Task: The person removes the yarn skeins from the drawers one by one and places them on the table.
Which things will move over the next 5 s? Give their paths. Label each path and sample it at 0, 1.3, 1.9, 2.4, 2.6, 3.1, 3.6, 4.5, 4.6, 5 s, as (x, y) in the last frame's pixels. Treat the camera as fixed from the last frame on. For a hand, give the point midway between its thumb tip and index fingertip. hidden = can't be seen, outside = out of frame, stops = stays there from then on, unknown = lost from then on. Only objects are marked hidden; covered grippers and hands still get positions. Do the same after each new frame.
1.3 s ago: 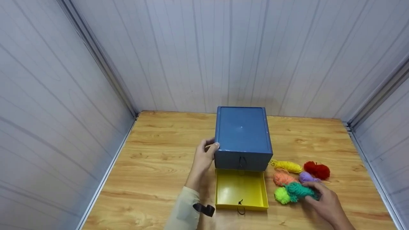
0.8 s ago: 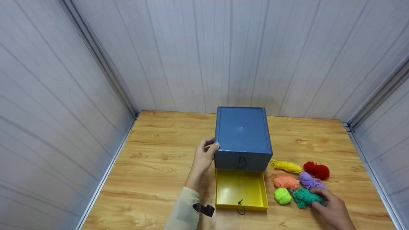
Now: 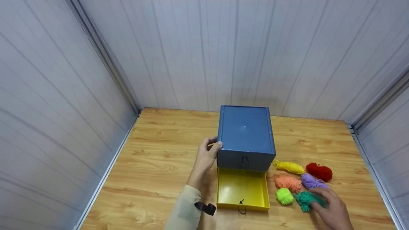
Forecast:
yellow plastic drawer: (243, 190) (243, 190) (243, 190) (243, 190) (243, 190) (243, 189) (242, 186) (242, 177) stops
right hand: (308, 195) (268, 199) (257, 210) (247, 216) (244, 215) (239, 213) (238, 208) (240, 188) (240, 187) (240, 182)

